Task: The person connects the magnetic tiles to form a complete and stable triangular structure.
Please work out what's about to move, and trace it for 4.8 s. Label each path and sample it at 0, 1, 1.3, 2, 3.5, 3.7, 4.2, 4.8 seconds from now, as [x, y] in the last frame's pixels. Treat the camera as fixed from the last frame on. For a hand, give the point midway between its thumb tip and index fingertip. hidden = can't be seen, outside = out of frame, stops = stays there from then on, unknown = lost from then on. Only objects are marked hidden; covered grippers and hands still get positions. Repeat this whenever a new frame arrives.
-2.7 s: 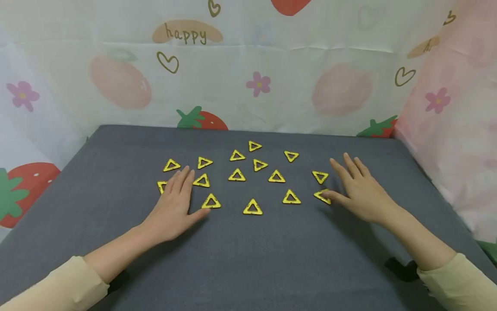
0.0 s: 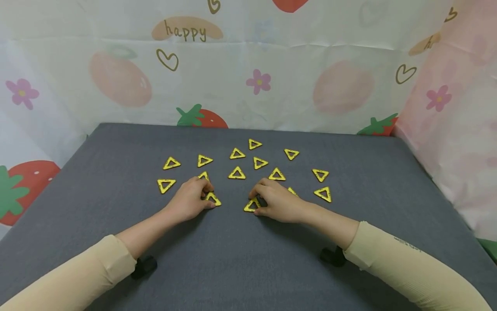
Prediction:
yellow and red triangular magnetic tile: [253, 206] [260, 227] [260, 233] stops
yellow and red triangular magnetic tile: [212, 200] [212, 200] [212, 201] [212, 201] [222, 201] [230, 211] [241, 225] [243, 227]
left hand: [214, 195] [214, 195] [214, 195] [214, 194] [220, 192] [228, 200] [236, 214] [240, 217]
right hand: [248, 203] [253, 219] [253, 225] stops

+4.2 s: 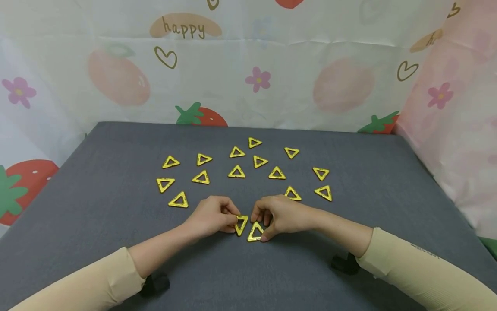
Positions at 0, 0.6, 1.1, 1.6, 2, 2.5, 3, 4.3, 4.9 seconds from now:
yellow and red triangular magnetic tile: [241, 224] [243, 226] [246, 227] [248, 227] stops
left hand: [236, 213] [240, 216] [242, 218] [246, 223] [248, 224] stops
right hand: [253, 227] [253, 226] [254, 226] [253, 224] [254, 226] [255, 225] [272, 195] [285, 189] [285, 190]

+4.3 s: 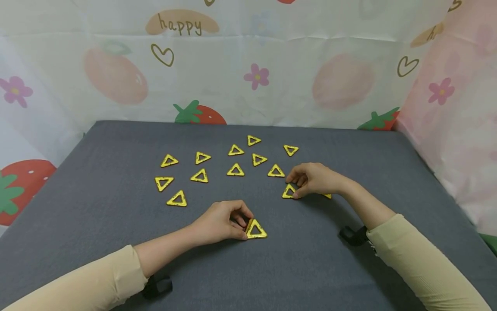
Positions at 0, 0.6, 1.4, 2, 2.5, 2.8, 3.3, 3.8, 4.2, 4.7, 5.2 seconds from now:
yellow and red triangular magnetic tile: [290, 193] [291, 192] [290, 191] [276, 202] [268, 213] [267, 218] [267, 221] [265, 223] [262, 224] stops
right hand: [284, 187] [284, 188] [284, 185] [271, 198] [265, 207] [264, 212] [263, 216] [261, 219] [258, 222] stops

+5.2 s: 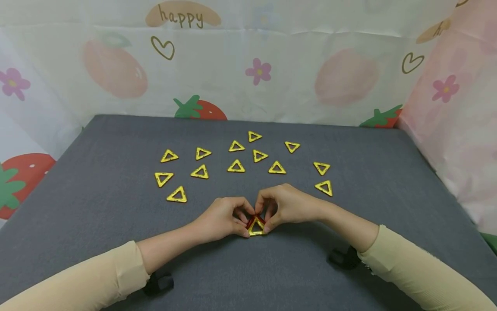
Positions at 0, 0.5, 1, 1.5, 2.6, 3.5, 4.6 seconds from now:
right hand: [257, 219] [257, 219] [258, 219] [257, 219] [277, 190] [316, 177] [316, 186]

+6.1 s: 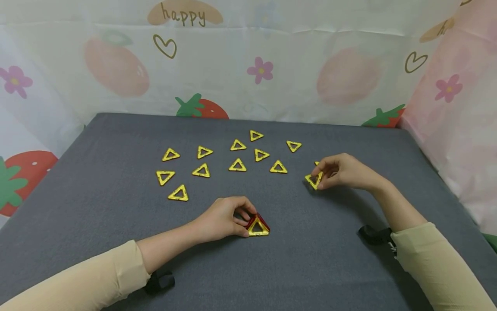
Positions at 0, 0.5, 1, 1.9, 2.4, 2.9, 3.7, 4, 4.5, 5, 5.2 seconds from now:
yellow and red triangular magnetic tile: [315, 181] [298, 186] [283, 196] [259, 229] [256, 228] [257, 227] stops
right hand: [307, 181] [292, 184] [279, 192] [258, 223] [255, 225] [257, 222] stops

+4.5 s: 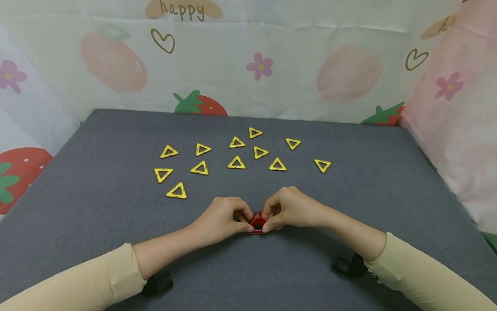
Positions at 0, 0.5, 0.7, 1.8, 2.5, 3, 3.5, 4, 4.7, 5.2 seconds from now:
yellow and red triangular magnetic tile: [257, 228] [257, 228] [257, 226] [287, 189] [326, 174] [343, 175] [346, 180] stops
yellow and red triangular magnetic tile: [253, 221] [253, 221] [253, 219] [282, 183] [322, 168] [339, 169] [342, 175] stops
yellow and red triangular magnetic tile: [262, 221] [261, 221] [262, 219] [291, 183] [330, 168] [346, 169] [349, 174] stops
yellow and red triangular magnetic tile: [258, 225] [258, 224] [258, 222] [288, 188] [328, 172] [346, 173] [348, 178] stops
left hand: [250, 222] [250, 222] [250, 220] [277, 187] [317, 174] [335, 181] [338, 183] [336, 183] [336, 183] [324, 173]
right hand: [260, 223] [260, 223] [259, 221] [287, 186] [323, 172] [337, 172] [341, 176] [341, 177] [339, 175] [338, 165]

